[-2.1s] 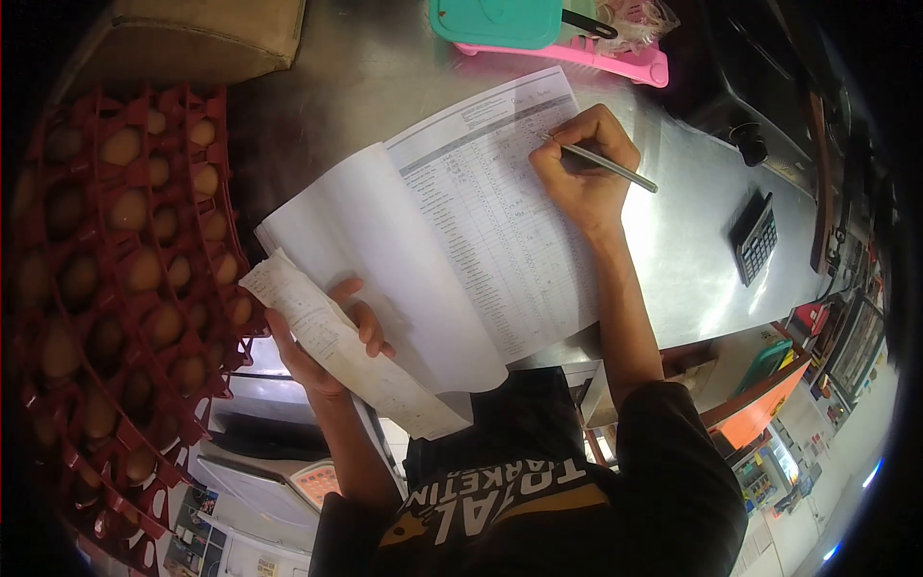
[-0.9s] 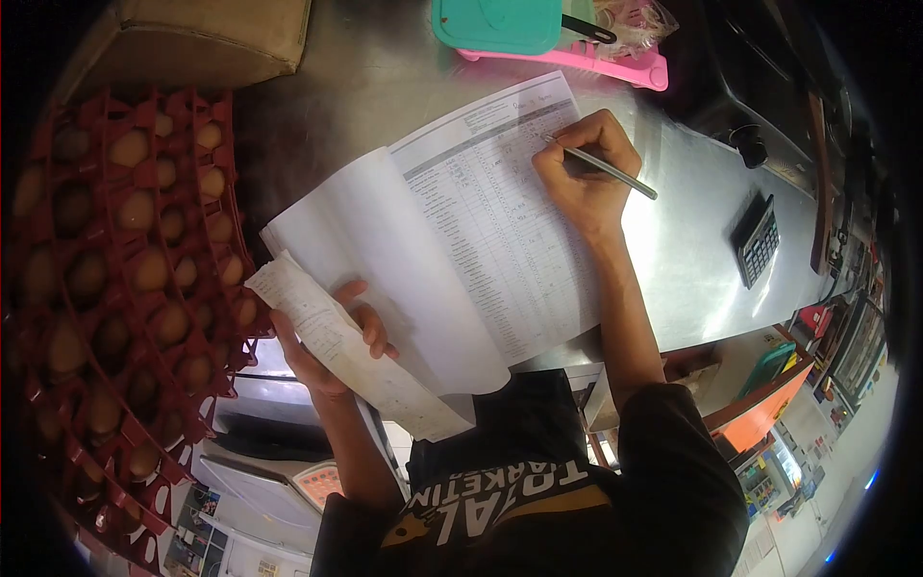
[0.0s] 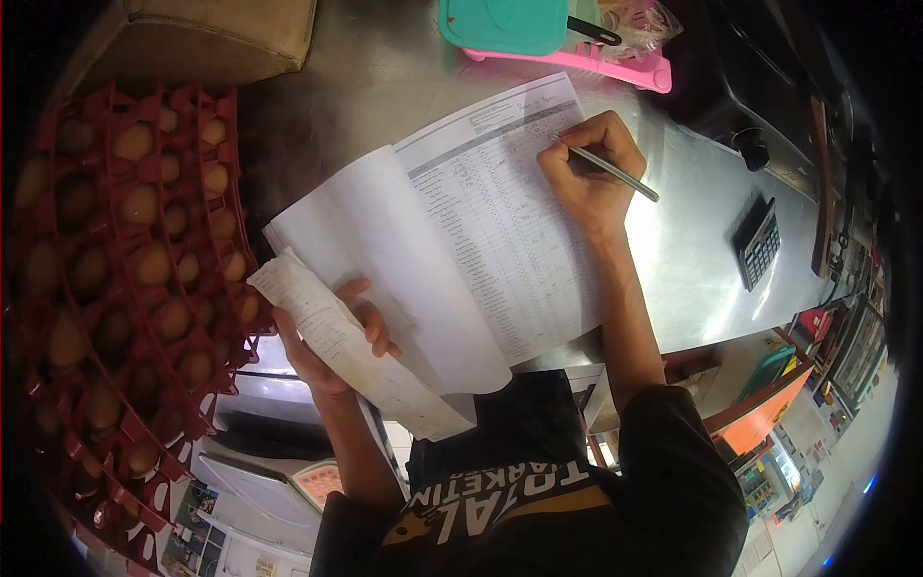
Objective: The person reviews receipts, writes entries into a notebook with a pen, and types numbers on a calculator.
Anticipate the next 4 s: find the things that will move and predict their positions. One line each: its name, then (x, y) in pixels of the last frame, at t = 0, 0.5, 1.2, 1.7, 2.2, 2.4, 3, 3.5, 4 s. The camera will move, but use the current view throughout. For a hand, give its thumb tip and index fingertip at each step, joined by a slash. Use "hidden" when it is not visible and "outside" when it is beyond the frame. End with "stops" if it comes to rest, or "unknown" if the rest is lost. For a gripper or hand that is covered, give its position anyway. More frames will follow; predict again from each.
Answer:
slim striped pen: (607, 167) (607, 169) (629, 169) (623, 159) stops
right hand: (555, 144)/(571, 146) (557, 143)/(573, 148) (571, 137)/(583, 144) (577, 134)/(584, 138) (581, 136)/(592, 139) stops

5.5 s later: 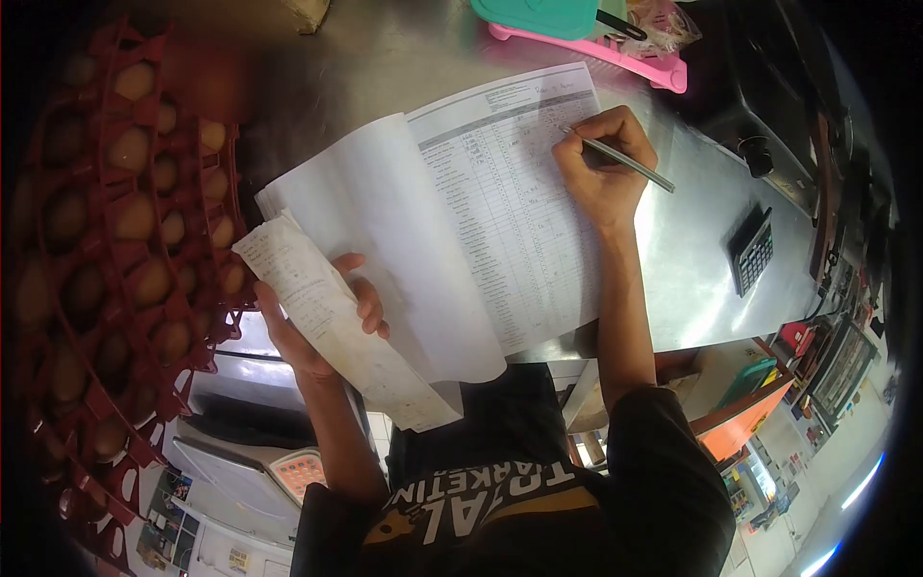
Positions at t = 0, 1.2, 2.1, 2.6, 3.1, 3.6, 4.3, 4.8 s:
slim striped pen: (619, 157) (624, 156) (640, 159) (651, 147) stops
right hand: (566, 134)/(583, 136) (570, 131)/(585, 134) (598, 129)/(607, 134) (609, 113)/(622, 115) (605, 113)/(617, 113) stops

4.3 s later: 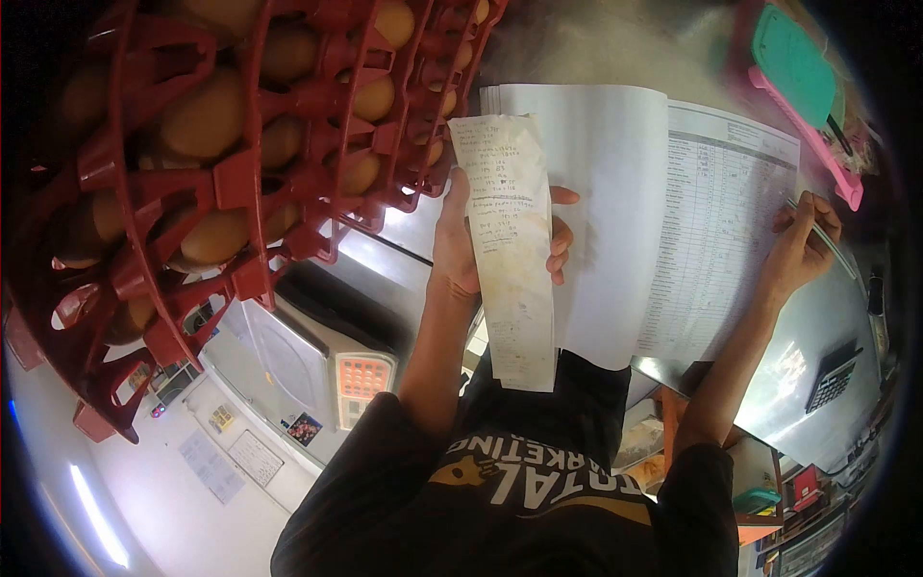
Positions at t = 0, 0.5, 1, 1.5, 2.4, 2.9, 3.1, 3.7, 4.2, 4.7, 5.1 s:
slim striped pen: (822, 237) (822, 237) (823, 237) (822, 237) (802, 243) stops
left hand: (445, 162)/(575, 194) (445, 162)/(572, 197) (443, 164)/(572, 198) (447, 163)/(572, 196) (462, 168)/(576, 193) (463, 166)/(576, 192) (464, 167)/(578, 193) (460, 168)/(575, 191) (450, 167)/(573, 191) stops
right hand: (805, 193)/(810, 197) (804, 193)/(809, 197) (803, 191)/(808, 196) (802, 193)/(808, 196) (773, 201)/(784, 208) stops

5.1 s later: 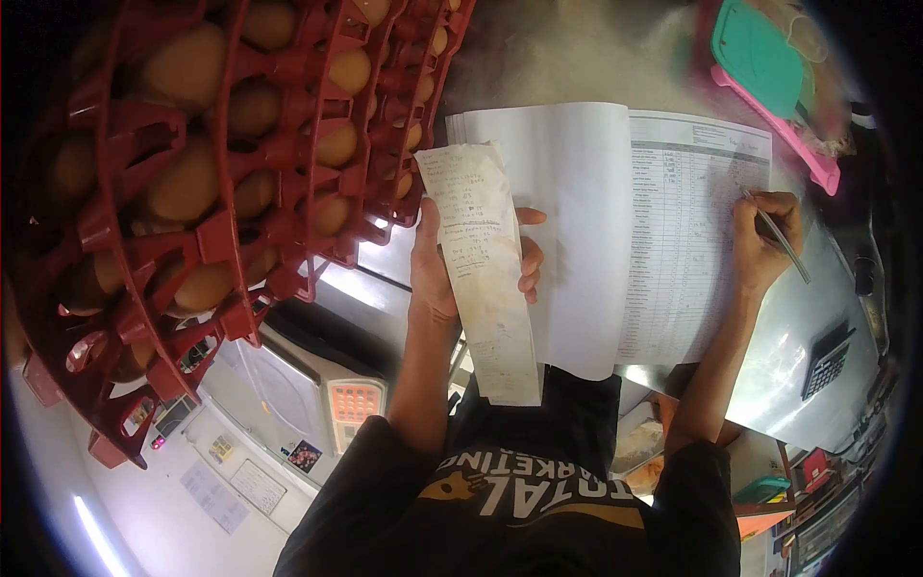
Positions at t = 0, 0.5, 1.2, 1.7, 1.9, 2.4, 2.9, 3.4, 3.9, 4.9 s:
long handwritten paper receipts: (486, 273) (485, 273) (485, 273) (483, 273) (484, 273) (494, 280) (494, 283) (504, 300) (504, 314) (502, 321)
slim striped pen: (776, 234) (778, 234) (780, 239) (777, 241) (778, 243) (778, 243) (817, 355) (824, 413) (812, 412) (780, 410)
black desktop calculator: (826, 362) (826, 362) (826, 362) (826, 362) (826, 362) (826, 362) (826, 362) (826, 362) (829, 367) (797, 335)
left hand: (413, 196)/(540, 216) (413, 198)/(537, 216) (414, 198)/(541, 212) (415, 197)/(540, 213) (415, 198)/(542, 215) (429, 192)/(542, 218) (433, 187)/(542, 217) (444, 191)/(547, 221) (460, 192)/(552, 222) (472, 198)/(553, 222)
right hand: (747, 194)/(756, 202) (746, 194)/(756, 203) (752, 199)/(761, 207) (747, 201)/(756, 211) (747, 201)/(757, 212) (751, 201)/(760, 210) (818, 368)/(840, 379) (836, 408)/(842, 402) (804, 392)/(839, 371) (767, 396)/(786, 373)

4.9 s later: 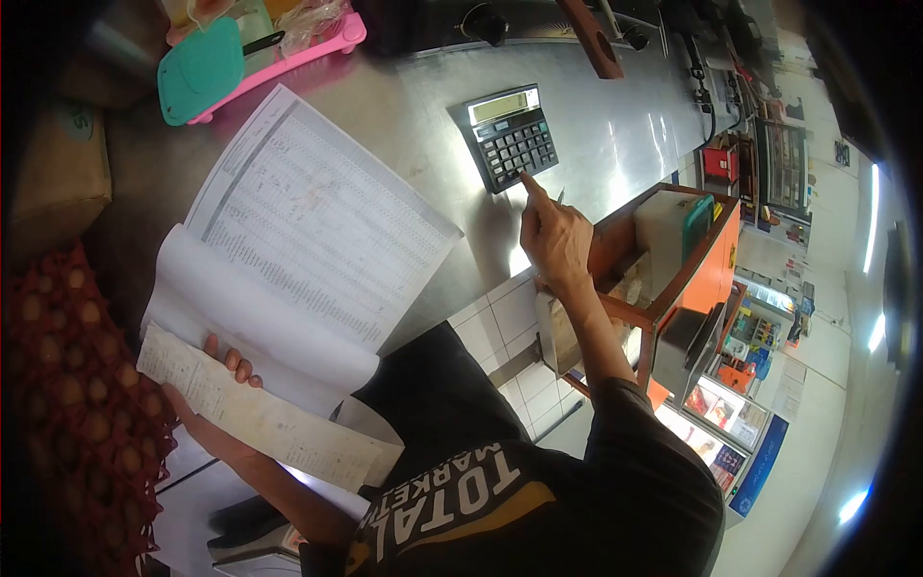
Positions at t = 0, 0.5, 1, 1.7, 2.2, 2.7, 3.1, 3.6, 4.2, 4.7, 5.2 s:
slim striped pen: (561, 199) (557, 185) (556, 195) (563, 193) (573, 188) (552, 182) (558, 175) (565, 166) (564, 158) hidden hidden
right hand: (536, 208)/(524, 175) (532, 195)/(521, 165) (531, 205)/(521, 177) (540, 204)/(526, 175) (549, 195)/(538, 164) (526, 196)/(515, 167) (532, 175)/(520, 145) (538, 174)/(529, 147) (537, 167)/(527, 140) (524, 170)/(514, 143) (520, 166)/(510, 138)

